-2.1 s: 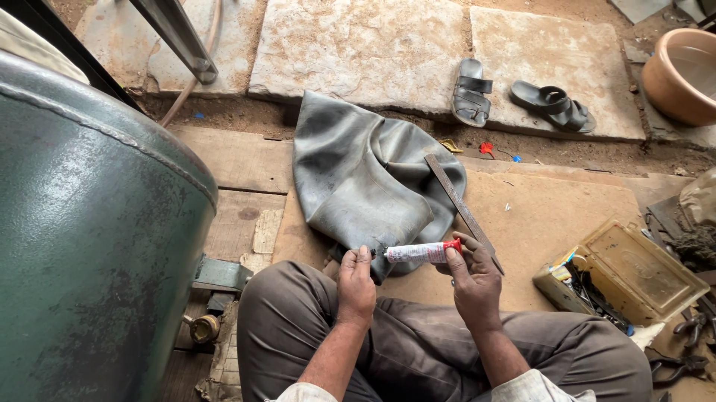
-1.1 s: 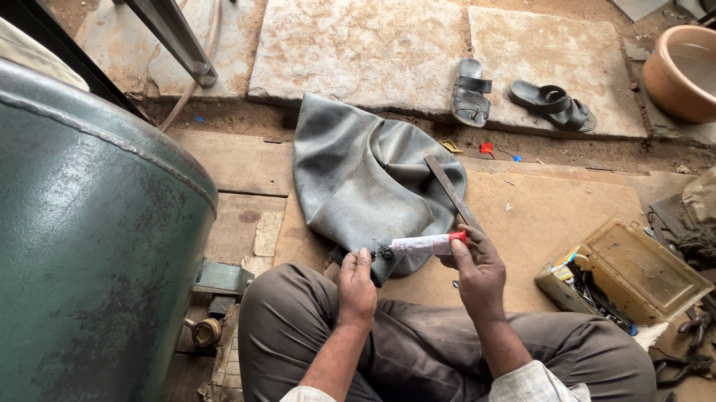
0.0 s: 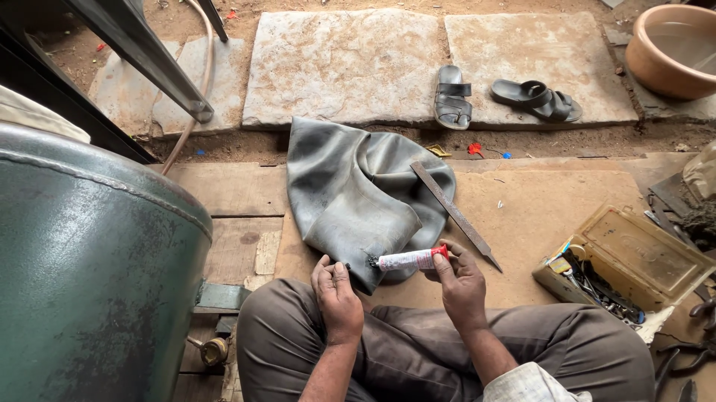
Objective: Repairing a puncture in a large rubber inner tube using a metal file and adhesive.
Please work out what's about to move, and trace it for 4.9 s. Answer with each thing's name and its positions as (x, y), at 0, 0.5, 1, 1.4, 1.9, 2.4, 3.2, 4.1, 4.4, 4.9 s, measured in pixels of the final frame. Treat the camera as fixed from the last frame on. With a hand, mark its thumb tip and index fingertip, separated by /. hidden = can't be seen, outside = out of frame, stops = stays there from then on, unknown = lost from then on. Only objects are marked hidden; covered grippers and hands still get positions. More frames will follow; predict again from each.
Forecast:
white and red adhesive tube: (412, 259) (411, 256) (438, 245) (406, 272) (416, 263) (419, 263) (421, 262) (481, 258) (460, 264) (414, 252)
left hand: (339, 265)/(344, 268) (342, 267)/(348, 269) (352, 268)/(354, 270) (359, 274)/(366, 278) (383, 260)/(377, 268) (385, 254)/(372, 269) (390, 252)/(381, 268) (345, 270)/(334, 263) (363, 258)/(370, 260) (350, 250)/(369, 249)
right hand: (439, 257)/(440, 242) (439, 254)/(440, 240) (468, 249)/(452, 242) (441, 266)/(426, 260) (453, 262)/(443, 255) (456, 261)/(444, 253) (457, 261)/(444, 253) (490, 251)/(471, 243) (464, 256)/(445, 254) (393, 262)/(395, 245)

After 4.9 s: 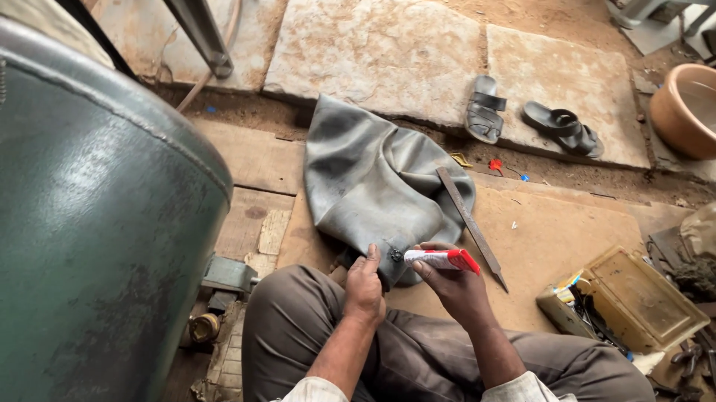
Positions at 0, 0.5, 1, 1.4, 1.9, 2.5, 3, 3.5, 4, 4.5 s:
white and red adhesive tube: (441, 259) (431, 250) (428, 250) (426, 253) (424, 254) (425, 249) (430, 253) (431, 254) (433, 260) (436, 255)
left hand: (370, 245)/(389, 247) (373, 246)/(388, 255) (371, 246)/(388, 251) (374, 246)/(384, 262) (374, 245)/(389, 255) stops
right hand: (417, 266)/(420, 249) (410, 261)/(413, 245) (406, 263)/(411, 246) (405, 263)/(407, 244) (403, 266)/(407, 248) (403, 262)/(407, 244) (406, 264)/(410, 248) (411, 263)/(413, 247) (412, 268)/(413, 252) (415, 261)/(418, 246)

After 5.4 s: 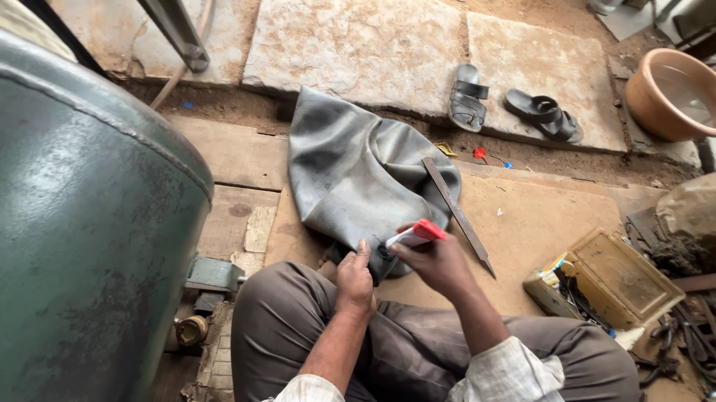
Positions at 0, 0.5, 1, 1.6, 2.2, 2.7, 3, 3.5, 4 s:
white and red adhesive tube: (414, 234) (422, 240) (430, 245) (423, 249) (422, 252) (427, 244) (421, 242) stops
right hand: (390, 247)/(396, 233) (402, 247)/(409, 234) (409, 249)/(411, 238) (403, 251)/(411, 240) (400, 255)/(407, 245) (408, 247)/(414, 238) (403, 248)/(410, 237) (398, 250)/(403, 240) (397, 251)/(401, 243)

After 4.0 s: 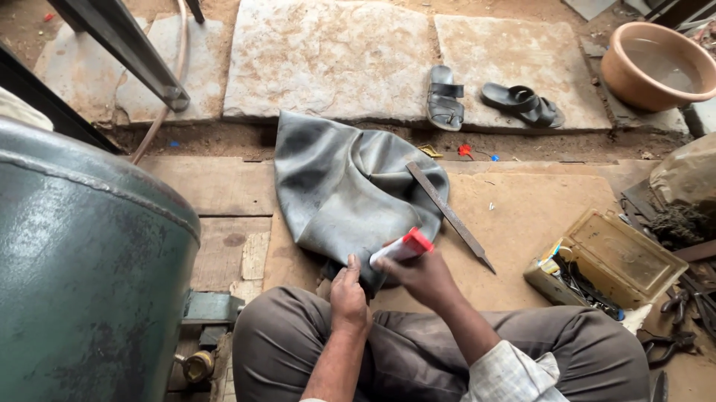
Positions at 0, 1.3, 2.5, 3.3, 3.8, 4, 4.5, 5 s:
white and red adhesive tube: (402, 248) (402, 258) (418, 254) (409, 255) (411, 252) (417, 250) (410, 242) (409, 245)
right hand: (381, 258)/(384, 249) (383, 266)/(387, 253) (393, 262)/(398, 250) (389, 262)/(391, 247) (393, 256)/(397, 246) (395, 254)/(398, 243) (386, 256)/(391, 251) (384, 265)/(384, 257)

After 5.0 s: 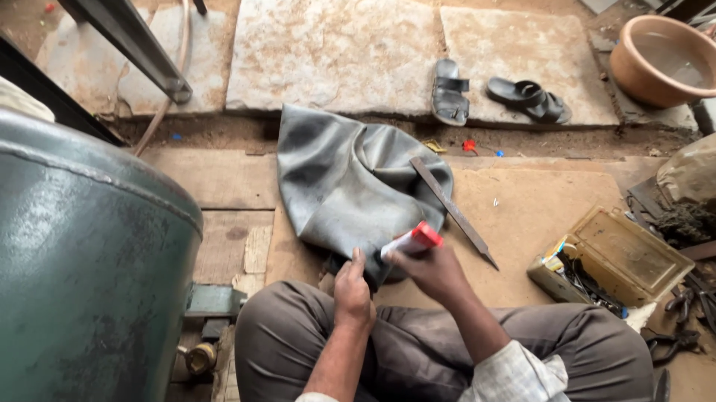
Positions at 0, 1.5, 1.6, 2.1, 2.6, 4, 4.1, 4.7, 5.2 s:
white and red adhesive tube: (411, 241) (413, 249) (423, 238) (414, 251) (435, 245) (396, 256) (400, 248) (399, 241) (393, 240)
left hand: (354, 251)/(369, 257) (345, 252)/(365, 246) (346, 248)/(363, 249) (341, 250)/(362, 243) (344, 250)/(364, 245) (345, 259)/(364, 254) (346, 255)/(364, 254) (349, 254)/(368, 251) (346, 255)/(366, 249)
right hand: (385, 261)/(386, 253) (391, 258)/(394, 248) (398, 256)/(398, 249) (390, 262)/(393, 251) (420, 246)/(411, 244) (377, 265)/(382, 256) (378, 268)/(383, 264) (379, 262)/(385, 258) (375, 257)/(379, 244)

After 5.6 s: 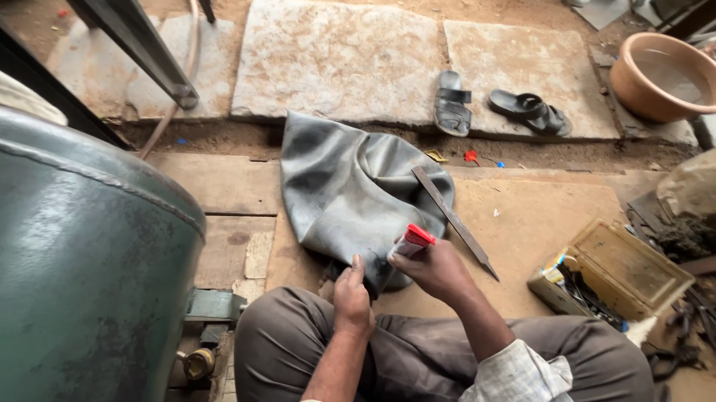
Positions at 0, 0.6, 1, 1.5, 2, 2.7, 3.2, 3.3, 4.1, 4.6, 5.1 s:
white and red adhesive tube: (411, 242) (412, 249) (412, 247) (415, 249) (428, 258) (498, 241) (516, 239) (531, 238) (605, 263) (615, 269) hidden
large grey rubber inner tube: (362, 198) (363, 198) (362, 198) (363, 198) (369, 199) (372, 202) (372, 208) (374, 210) (369, 206) stops
left hand: (355, 259)/(374, 258) (353, 258)/(371, 258) (352, 256)/(372, 254) (351, 257)/(372, 251) (349, 258)/(367, 253) (345, 260)/(363, 258) (356, 261)/(370, 262) (355, 261)/(371, 264) (318, 232)/(313, 229) (306, 232)/(307, 231) (313, 232)/(311, 231)
right hand: (392, 264)/(399, 256) (389, 271)/(393, 263) (390, 262)/(393, 255) (395, 260)/(400, 252) (411, 270)/(414, 271) (498, 241)/(492, 256) (512, 239)/(505, 248) (524, 239)/(518, 245) (597, 276)/(610, 272) (613, 274)/(632, 272) (605, 276)/(620, 262)

